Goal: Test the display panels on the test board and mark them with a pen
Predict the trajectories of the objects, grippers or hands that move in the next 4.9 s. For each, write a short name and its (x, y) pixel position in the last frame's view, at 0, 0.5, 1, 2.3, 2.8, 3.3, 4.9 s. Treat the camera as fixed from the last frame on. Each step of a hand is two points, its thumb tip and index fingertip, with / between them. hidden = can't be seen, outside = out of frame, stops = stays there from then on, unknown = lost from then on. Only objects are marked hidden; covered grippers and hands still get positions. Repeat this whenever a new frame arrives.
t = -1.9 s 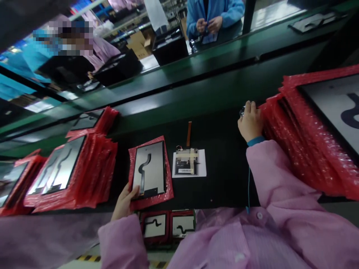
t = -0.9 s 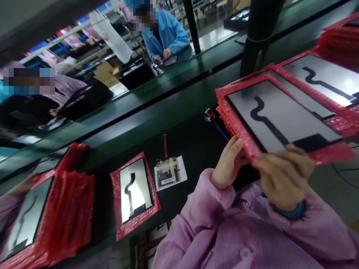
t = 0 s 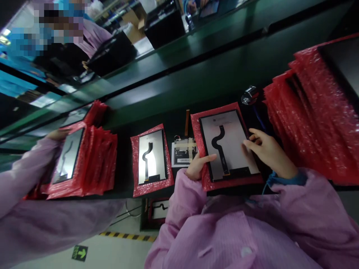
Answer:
display panel with black flex cable: (227, 146) (230, 139) (226, 140) stops
red bubble sleeve: (226, 149) (227, 141) stops
blue pen: (259, 118) (259, 118) (259, 118) (258, 138) (311, 174) (249, 165) hidden
blue pen cap: hidden hidden hidden (231, 152) (214, 181) (217, 169) (216, 177)
left hand: (218, 156)/(216, 151) (209, 150)/(199, 138) (203, 146)/(204, 141) (236, 157)/(236, 153) (220, 182)/(216, 192) (218, 171)/(219, 168) (221, 178)/(222, 172)
right hand: (243, 140)/(245, 130) (242, 131)/(247, 126) (238, 130)/(238, 127) (242, 137)/(245, 135) (265, 154)/(255, 164) (227, 158)/(232, 165) unknown

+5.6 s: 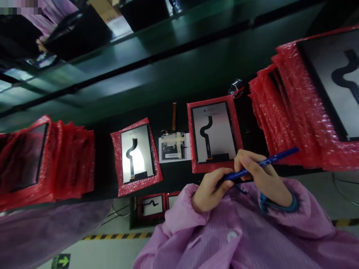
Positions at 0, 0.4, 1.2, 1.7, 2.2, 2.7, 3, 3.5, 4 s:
blue pen: (263, 164) (256, 157) (254, 120) stops
orange flex cable: (174, 117) (174, 117) (174, 117) (172, 115) (168, 115) (172, 117) (179, 122) (189, 130) (191, 129)
left hand: (234, 182)/(236, 175) (226, 177)/(231, 171) (175, 149)/(164, 141) (175, 120)/(173, 120) (168, 112)/(171, 109) (170, 114)/(176, 117) (178, 118)/(182, 122) (187, 129)/(189, 135) (190, 130)/(192, 136)
right hand: (240, 154)/(239, 173) (224, 154)/(222, 164) (203, 136)/(205, 116) (203, 136)/(203, 117) (203, 137)/(203, 118) (198, 139)/(198, 121) (198, 135)/(204, 111) (196, 130)/(200, 136) (194, 132)/(197, 137)

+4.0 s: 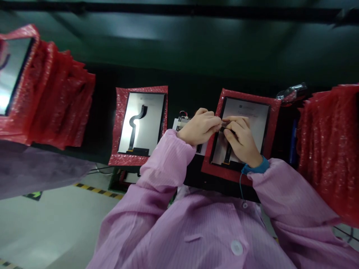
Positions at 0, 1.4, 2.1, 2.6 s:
orange flex cable: (219, 123) (220, 124) (206, 113) (206, 113)
left hand: (219, 125)/(217, 131) (221, 130)/(218, 133) (200, 150)/(201, 141) (202, 151)/(202, 140)
right hand: (225, 129)/(225, 136) (221, 132)/(222, 136) (256, 170)/(262, 157) (252, 171)/(260, 158)

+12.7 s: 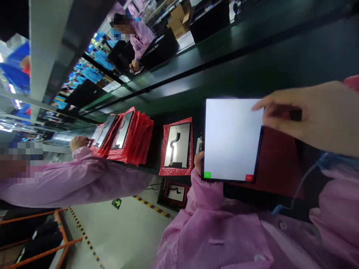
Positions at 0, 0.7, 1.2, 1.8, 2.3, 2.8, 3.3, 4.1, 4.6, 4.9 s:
display panel with black flex cable: hidden (229, 138) (225, 139) (245, 144) (250, 143) (283, 154) (274, 149) (262, 144) stops
orange flex cable: hidden hidden hidden (217, 125) (217, 125) (217, 125) (217, 125) (227, 141) (227, 141) (212, 127)
right hand: (262, 118)/(253, 115) (221, 140)/(220, 105) (232, 113)/(224, 105) (242, 106)/(243, 95) (251, 105)/(250, 94) (304, 124)/(296, 110) unknown

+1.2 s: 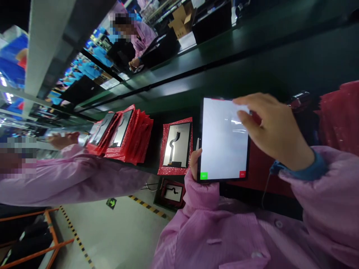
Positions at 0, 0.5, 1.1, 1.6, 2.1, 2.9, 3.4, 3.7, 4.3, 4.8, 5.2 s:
display panel with black flex cable: (225, 139) (245, 145) (250, 144) (282, 155) (273, 150) (261, 145) (261, 145) (261, 145) (258, 145) (266, 143) (262, 148)
orange flex cable: hidden (218, 126) (218, 126) (218, 126) (218, 126) (227, 141) (226, 142) (212, 128) (215, 121) stops
left hand: (204, 149)/(217, 144) (220, 149)/(224, 141) (219, 160)/(220, 152) (235, 170)/(235, 156) (229, 163)/(234, 154) (228, 141)/(228, 146) (228, 142)/(227, 147) (215, 134)/(216, 127) (250, 175)/(238, 149) (248, 179)/(242, 150) (227, 159)/(225, 146)
right hand: (234, 114)/(226, 106) (243, 108)/(243, 97) (252, 107)/(250, 96) (302, 127)/(295, 113) unknown

